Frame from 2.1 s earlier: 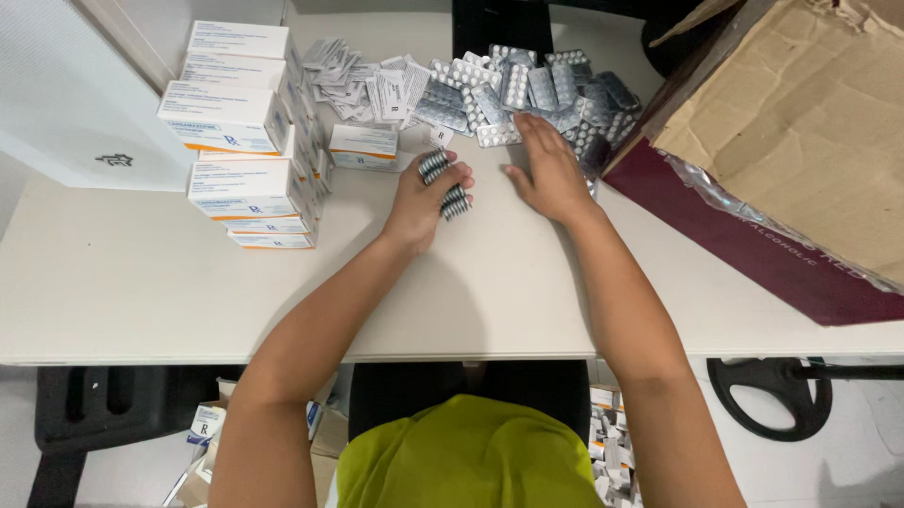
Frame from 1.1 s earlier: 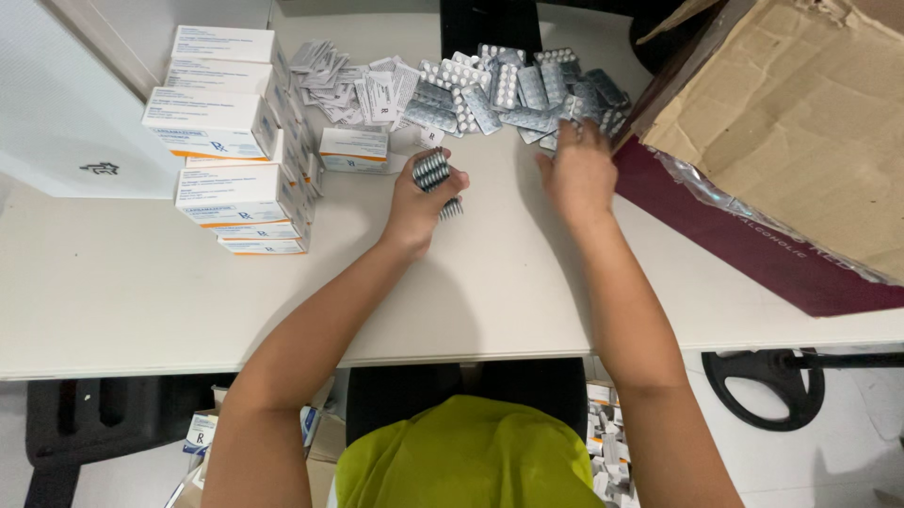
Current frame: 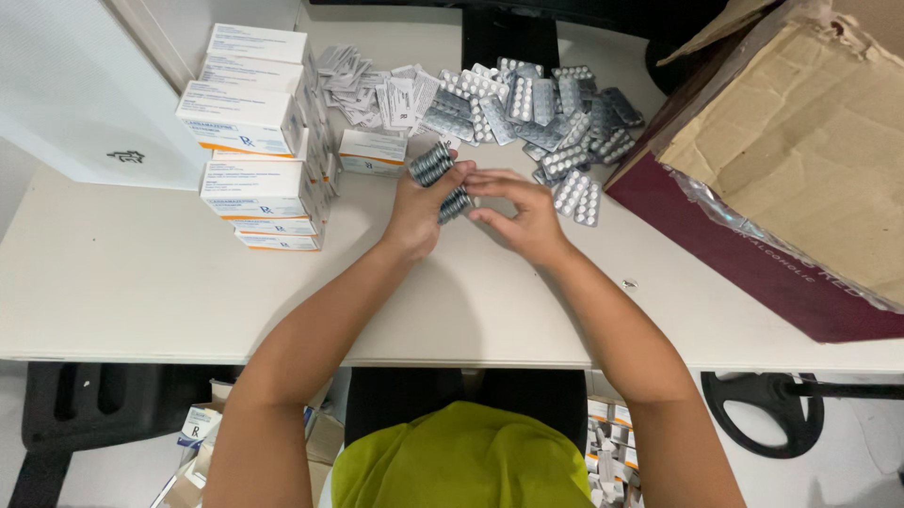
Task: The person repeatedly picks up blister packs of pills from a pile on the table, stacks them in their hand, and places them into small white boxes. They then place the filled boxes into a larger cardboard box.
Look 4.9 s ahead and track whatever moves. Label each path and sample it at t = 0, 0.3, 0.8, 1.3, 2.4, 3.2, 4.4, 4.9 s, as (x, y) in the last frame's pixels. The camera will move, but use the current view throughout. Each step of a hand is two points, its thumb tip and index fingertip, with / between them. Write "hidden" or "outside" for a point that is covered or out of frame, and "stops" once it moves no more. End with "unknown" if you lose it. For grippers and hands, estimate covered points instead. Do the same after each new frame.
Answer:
stack of silver blister packs: (442, 181) (452, 186) (453, 186) (453, 185) (451, 178) (449, 184) (427, 168) (445, 174)
small bunch of blister packs: hidden hidden hidden hidden (482, 250) (482, 250) (500, 256) (528, 188)
left hand: (461, 165)/(458, 157) (476, 179)/(463, 162) (474, 176)/(467, 160) (471, 176)/(463, 162) (472, 178)/(462, 164) (469, 180)/(458, 174) (447, 159)/(436, 148) (463, 167)/(451, 163)
right hand: (474, 209)/(474, 187) (474, 199)/(477, 185) (483, 194)/(482, 184) (472, 207)/(481, 180) (469, 202)/(473, 183) (531, 246)/(531, 234) (512, 277)/(514, 254) (516, 181)/(510, 175)

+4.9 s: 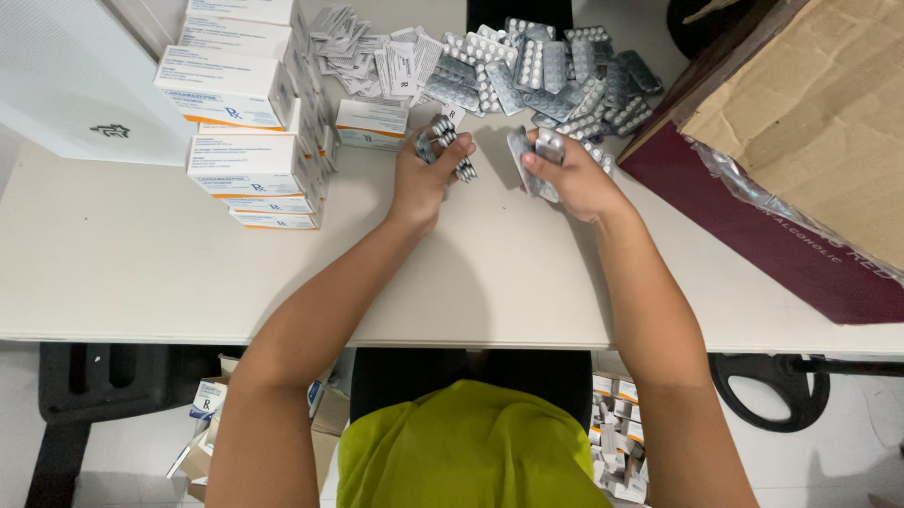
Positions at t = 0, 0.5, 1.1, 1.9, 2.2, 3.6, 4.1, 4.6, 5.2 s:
stack of silver blister packs: (448, 147) (449, 149) (469, 167) (477, 177) (468, 184) (487, 189) (463, 169) (449, 160) (443, 157)
small bunch of blister packs: (537, 162) (537, 170) (517, 177) hidden hidden hidden hidden hidden hidden
left hand: (467, 140)/(454, 134) (470, 141)/(457, 133) (491, 165)/(480, 156) (499, 169)/(479, 134) (487, 162)/(467, 129) (500, 171)/(498, 168) (476, 151)/(466, 139) (463, 141)/(451, 129) (457, 139)/(442, 126)
right hand: (524, 155)/(518, 148) (514, 142)/(527, 143) (504, 146)/(507, 149) (546, 149)/(515, 119) (458, 253)/(480, 130) (473, 256)/(503, 112) (497, 178)/(492, 157) (485, 190)/(487, 177) (481, 181)/(480, 172)

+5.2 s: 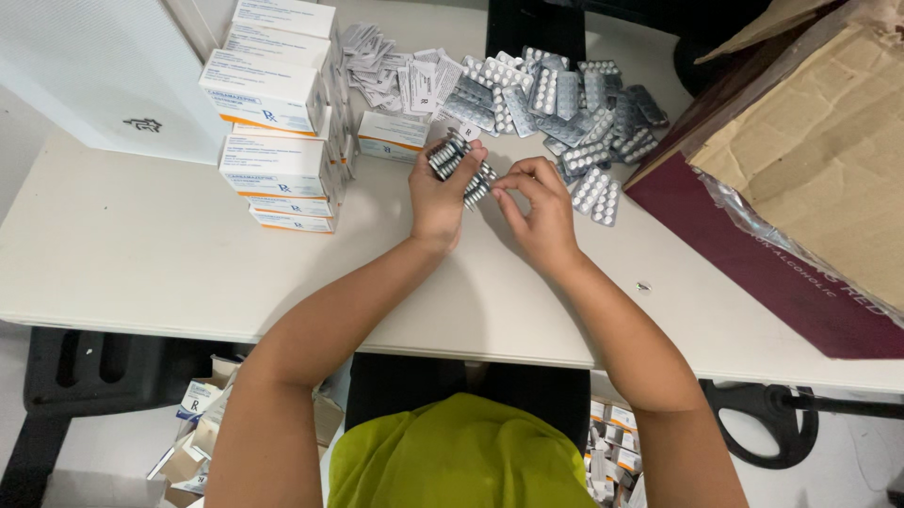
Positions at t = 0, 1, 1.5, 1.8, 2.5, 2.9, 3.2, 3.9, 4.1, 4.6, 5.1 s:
stack of silver blister packs: (462, 169) (479, 169) (495, 199) (497, 204) (503, 206) (471, 173) stops
left hand: (476, 153)/(461, 140) (498, 162)/(480, 124) (514, 184)/(510, 159) (515, 193)/(494, 146) (525, 202)/(528, 190) (490, 162)/(481, 149) (495, 170)/(484, 155) stops
right hand: (497, 194)/(497, 186) (506, 182)/(497, 184) (483, 244)/(494, 144) (478, 251)/(501, 145) (483, 248)/(512, 143) (511, 188)/(508, 172) (504, 193)/(504, 181) (503, 193)/(506, 182) (496, 202)/(503, 184) (499, 199)/(506, 182) (487, 208)/(505, 182)

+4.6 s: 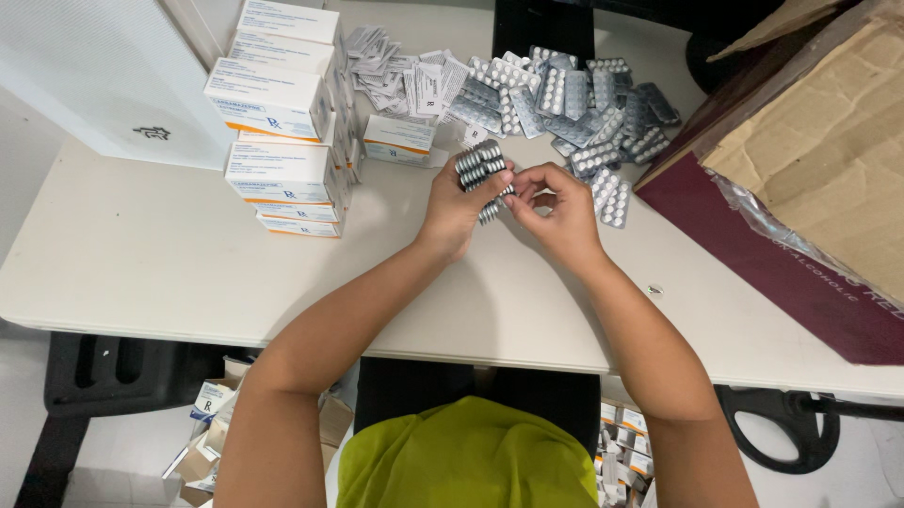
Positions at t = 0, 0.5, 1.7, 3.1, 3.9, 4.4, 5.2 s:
stack of silver blister packs: (484, 179) (484, 179) (484, 178) (505, 164) (503, 173) (501, 184) (495, 189)
small white and orange medicine box: (398, 140) (398, 140) (398, 140) (413, 133) (447, 151) (449, 163) (450, 171)
left hand: (504, 175)/(494, 158) (501, 174)/(488, 154) (500, 173)/(486, 155) (409, 149)/(426, 114) (450, 176)/(470, 135) (451, 186)/(472, 148) (455, 196)/(476, 154)
right hand: (507, 201)/(514, 183) (495, 210)/(512, 184) (485, 219)/(510, 175) (519, 171)/(504, 162) (516, 179)/(505, 166) (512, 189)/(507, 180) (509, 191)/(510, 172)

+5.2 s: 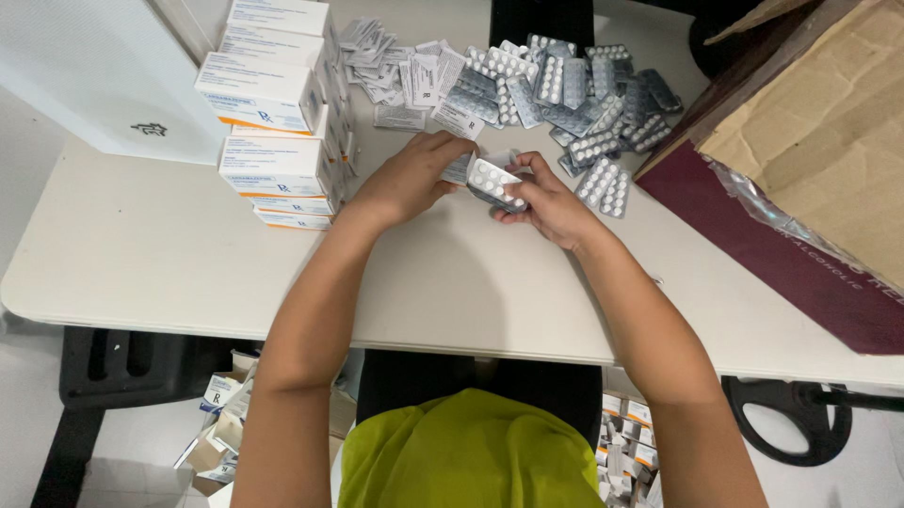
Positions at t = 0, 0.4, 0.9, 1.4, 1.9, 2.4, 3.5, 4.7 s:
stack of silver blister packs: (496, 185) (494, 184) (495, 189) (493, 195) (503, 171) (514, 145) (517, 156) hidden
small white and orange medicine box: (448, 167) (448, 164) (447, 167) (454, 172) (516, 183) (505, 157) (512, 170) (519, 178)
left hand: (454, 192)/(474, 150) (454, 189)/(473, 139) (454, 191)/(469, 154) (456, 196)/(475, 162) (519, 206)/(519, 160) (507, 174)/(492, 130) (507, 176)/(501, 141) (514, 188)/(499, 155)
right hand: (509, 187)/(511, 167) (503, 191)/(488, 167) (504, 195)/(482, 180) (500, 194)/(485, 179) (560, 151)/(547, 138) (538, 169)/(533, 124) (543, 156)/(532, 137) (536, 169)/(537, 137)

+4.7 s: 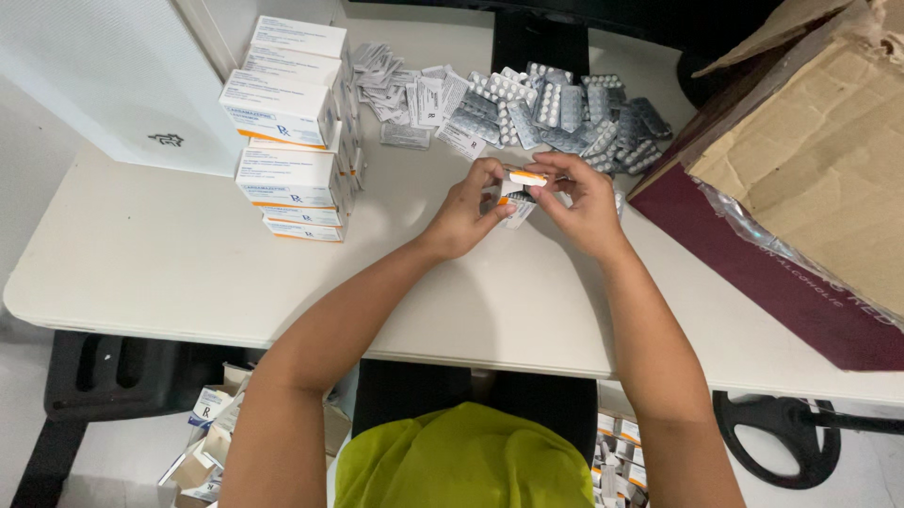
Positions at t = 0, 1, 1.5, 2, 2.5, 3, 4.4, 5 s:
small white and orange medicine box: (518, 198) (513, 200) (511, 200) (513, 201) (413, 156) (281, 153) (296, 132) (296, 132)
large maroon cardboard box: (794, 189) (794, 189) (794, 189) (794, 189) (794, 189) (794, 189) outside outside
left hand: (513, 207)/(500, 176) (511, 209)/(508, 182) (514, 210)/(512, 186) (509, 219)/(508, 188) (394, 196)/(417, 138) (265, 176)/(282, 146) (849, 347)/(840, 293) (746, 361)/(751, 355)
right hand: (535, 190)/(536, 160) (528, 199)/(528, 194) (525, 198)/(534, 196) (525, 214)/(526, 193) (519, 201)/(526, 158) (501, 229)/(497, 188) outside (724, 231)/(742, 134)

